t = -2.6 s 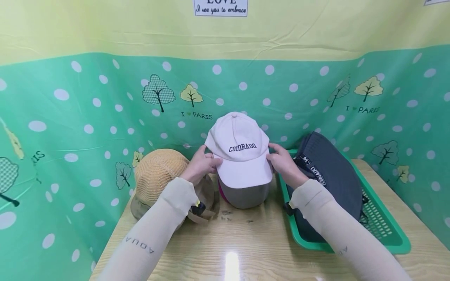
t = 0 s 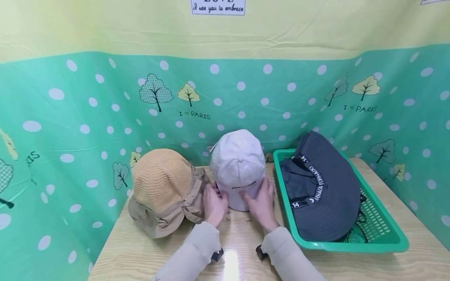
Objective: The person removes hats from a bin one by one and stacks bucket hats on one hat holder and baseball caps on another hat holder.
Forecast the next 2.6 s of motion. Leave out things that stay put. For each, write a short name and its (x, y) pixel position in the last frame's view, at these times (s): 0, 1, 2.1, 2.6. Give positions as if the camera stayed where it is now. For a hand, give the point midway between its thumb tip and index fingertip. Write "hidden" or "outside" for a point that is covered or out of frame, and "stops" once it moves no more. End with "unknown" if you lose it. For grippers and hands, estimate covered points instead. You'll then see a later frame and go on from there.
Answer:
left hand: (219, 191) (223, 195) (269, 202) (285, 213)
right hand: (252, 184) (262, 182) (320, 159) (335, 156)

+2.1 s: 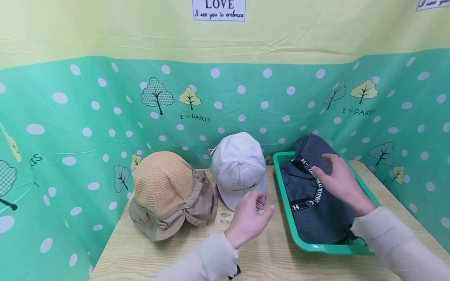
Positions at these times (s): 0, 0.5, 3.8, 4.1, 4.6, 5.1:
dark grey bucket hat with lettered band: (319, 192) (322, 188) (323, 187) (325, 186) (323, 184) (323, 179)
left hand: (269, 204) (285, 215) (294, 223) (294, 223) (294, 222) (287, 212)
right hand: (319, 161) (334, 158) (351, 181) (351, 180) (342, 177) (348, 169)

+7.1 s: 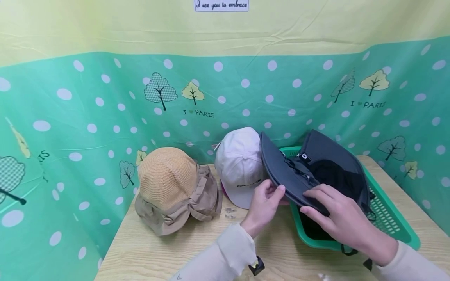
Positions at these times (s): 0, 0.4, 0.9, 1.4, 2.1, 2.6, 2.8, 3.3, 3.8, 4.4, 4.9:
dark grey bucket hat with lettered band: (295, 179) (294, 179) (300, 190) (320, 183) (324, 180) (321, 158) (322, 155) (330, 150) (344, 166) (340, 195) (339, 196)
left hand: (284, 187) (286, 191) (293, 205) (292, 210) (283, 214) (284, 205) (285, 203) (284, 199) (272, 189) (275, 192) (270, 182)
right hand: (302, 205) (301, 202) (309, 190) (348, 162) (372, 153) (384, 142) (393, 141) (414, 138) (415, 148) (399, 165) (393, 167)

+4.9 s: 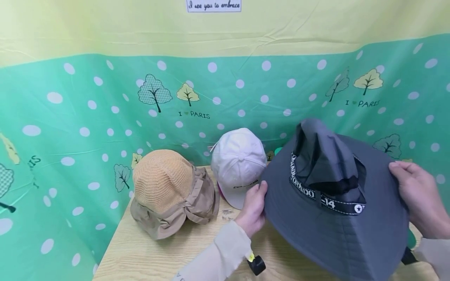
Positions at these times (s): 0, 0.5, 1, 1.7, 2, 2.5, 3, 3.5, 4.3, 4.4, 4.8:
dark grey bucket hat with lettered band: (335, 195) (312, 183) (274, 184) (198, 193) (177, 193) (164, 187) (160, 184) (163, 190) (168, 199) stops
left hand: (267, 183) (248, 171) (212, 170) (135, 184) (115, 191) (109, 184) (111, 188) (124, 196) (130, 200) (130, 200) (124, 198)
right hand: (388, 165) (365, 157) (325, 157) (250, 163) (227, 169) (207, 172) (201, 179) (199, 182) (207, 188) (206, 188) (205, 193)

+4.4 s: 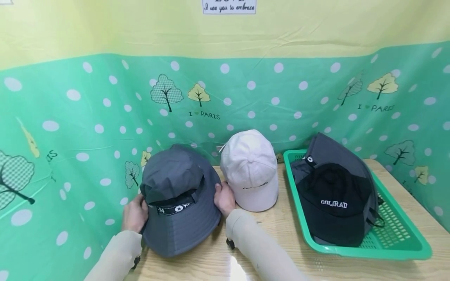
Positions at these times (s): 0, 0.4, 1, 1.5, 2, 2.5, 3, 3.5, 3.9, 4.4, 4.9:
left hand: (140, 198) (134, 195) (133, 199) (153, 208) (186, 205) (226, 207) (258, 212) (288, 222) (301, 227) (306, 231) (306, 231)
right hand: (215, 188) (214, 194) (222, 215) (245, 219) (280, 203) (310, 191) (329, 178) (340, 173) (345, 173) stops

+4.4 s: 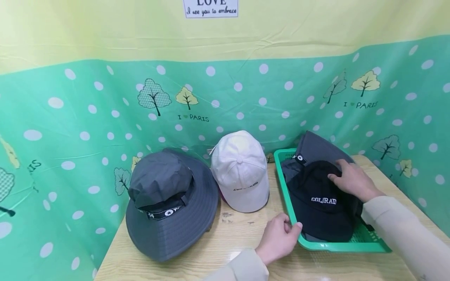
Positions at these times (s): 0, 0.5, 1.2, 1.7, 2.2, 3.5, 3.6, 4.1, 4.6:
black Colorado baseball cap: (324, 200) (325, 201) (326, 195) (325, 193) (317, 194) (296, 186) (294, 188) (284, 185) (257, 150)
left hand: (296, 228) (296, 229) (295, 224) (287, 204) (292, 197) (274, 192) (272, 191) (258, 184) (229, 150)
right hand: (333, 169) (334, 171) (338, 162) (341, 162) (338, 160) (327, 179) (322, 184) (324, 181) (292, 141)

